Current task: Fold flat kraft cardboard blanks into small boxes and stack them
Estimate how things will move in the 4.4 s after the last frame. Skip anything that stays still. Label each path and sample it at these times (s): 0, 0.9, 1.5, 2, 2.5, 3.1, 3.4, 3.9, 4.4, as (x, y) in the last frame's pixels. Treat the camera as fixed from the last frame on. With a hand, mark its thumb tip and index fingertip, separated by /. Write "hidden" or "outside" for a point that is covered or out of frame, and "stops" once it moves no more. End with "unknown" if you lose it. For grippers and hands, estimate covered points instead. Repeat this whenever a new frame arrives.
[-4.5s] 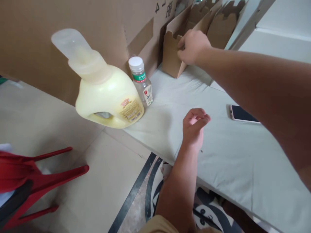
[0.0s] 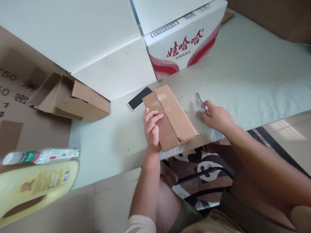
small kraft cardboard box: (170, 118) (170, 117) (171, 115) (174, 117) (174, 117) (167, 114) (167, 112) (169, 107) (172, 102)
white utility knife: (202, 104) (201, 134) (193, 133) (221, 147) (241, 114) (199, 107) (197, 112) stops
left hand: (154, 125)/(162, 116) (163, 128)/(169, 116) (166, 129)/(171, 116) (164, 129)/(171, 115) (163, 129)/(168, 117) (129, 122)/(140, 117) (137, 123)/(136, 115) (142, 120)/(143, 117) (149, 123)/(145, 113)
right hand: (203, 114)/(200, 109) (191, 129)/(191, 122) (183, 128)/(177, 126) (208, 139)/(196, 140) (242, 111)/(217, 113) (197, 120)/(195, 107) (194, 119)/(187, 107) (186, 132)/(189, 102) (190, 120)/(196, 103)

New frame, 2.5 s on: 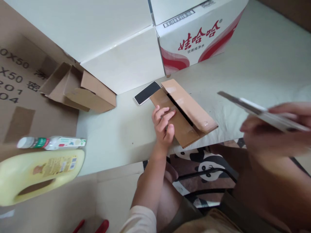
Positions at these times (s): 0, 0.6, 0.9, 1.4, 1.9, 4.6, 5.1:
small kraft cardboard box: (183, 113) (174, 110) (175, 108) (178, 103) (181, 98) (294, 63) (245, 5)
white utility knife: (262, 113) (208, 105) (207, 111) stops
left hand: (170, 124)/(176, 112) (135, 116)/(146, 111) (143, 117)/(142, 109) (148, 114)/(149, 112) (155, 118)/(151, 107) (149, 119)/(149, 111) (148, 118)/(148, 114)
right hand: (263, 110)/(231, 112) (205, 118)/(204, 105) (203, 116)/(196, 104) (193, 130)/(199, 99) (198, 118)/(205, 100) (299, 101)/outside (241, 52)/(240, 52)

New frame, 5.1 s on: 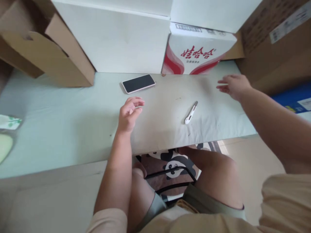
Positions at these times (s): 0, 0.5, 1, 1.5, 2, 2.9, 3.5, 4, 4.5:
small kraft cardboard box: (53, 52) (53, 52) (56, 51) (139, 110) (172, 115) (172, 120) (161, 95) (173, 107) (173, 109)
left hand: (143, 109)/(143, 105) (117, 111)/(112, 115) (94, 111)/(90, 115) (53, 112)/(63, 102) (125, 106)/(145, 106) (150, 107)/(152, 105) (133, 99)/(140, 105) (161, 113)/(158, 110) (163, 116)/(172, 110)
right hand: (222, 79)/(222, 79) (116, 84)/(111, 75) (52, 63)/(43, 54) (155, 108)/(152, 112) (202, 113)/(207, 99) (204, 116)/(195, 111) (191, 128)/(190, 104) (191, 123)/(185, 111) (195, 113)/(191, 107)

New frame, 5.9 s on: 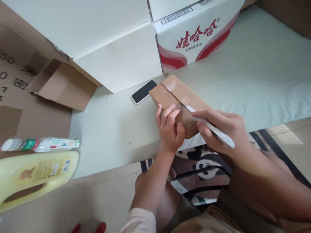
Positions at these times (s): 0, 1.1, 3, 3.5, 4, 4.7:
small kraft cardboard box: (179, 106) (181, 107) (184, 100) (175, 113) (188, 100) outside
white utility knife: (210, 126) hidden hidden hidden hidden (205, 106)
left hand: (180, 123)/(181, 112) (174, 124)/(176, 114) (151, 114)/(148, 109) (145, 111)/(139, 104) (151, 117)/(151, 112) (155, 120)/(154, 110)

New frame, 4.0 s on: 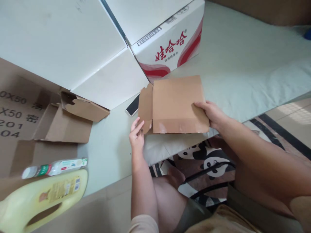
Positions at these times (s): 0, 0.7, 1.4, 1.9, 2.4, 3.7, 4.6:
small kraft cardboard box: (174, 106) (270, 51) hidden hidden hidden hidden hidden
small kraft cardboard box: (85, 108) (85, 108) (85, 108) (82, 111) (86, 122) (166, 121) (154, 107)
left hand: (145, 126)/(144, 121) (148, 128)/(147, 120) (143, 131)/(144, 133) (128, 139)/(127, 141) (102, 149)/(100, 149) (133, 127)/(137, 122) unknown
right hand: (193, 101)/(190, 103) (277, 80)/(298, 81) (175, 84)/(174, 83) (84, 117)/(79, 110) (77, 127)/(79, 125) (189, 114)/(180, 113) (173, 129)/(163, 112)

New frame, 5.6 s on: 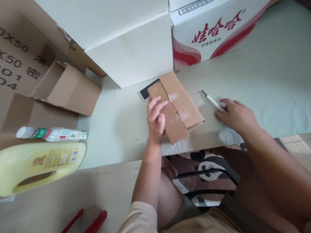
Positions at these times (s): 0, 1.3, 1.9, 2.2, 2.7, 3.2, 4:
small kraft cardboard box: (175, 107) (180, 105) (182, 105) (182, 104) (182, 104) (173, 107) (174, 97)
white utility knife: (214, 102) (203, 115) (219, 128) (254, 143) (255, 142) (259, 91) (216, 97)
left hand: (161, 114)/(168, 103) (174, 114)/(173, 102) (173, 114)/(174, 102) (172, 114)/(173, 102) (172, 114)/(172, 101) (158, 115)/(160, 104) (150, 109)/(144, 106)
right hand: (217, 111)/(219, 100) (202, 119)/(194, 114) (217, 126)/(209, 129) (242, 138)/(230, 141) (240, 136)/(227, 142) (244, 102)/(236, 98) (200, 120)/(197, 106)

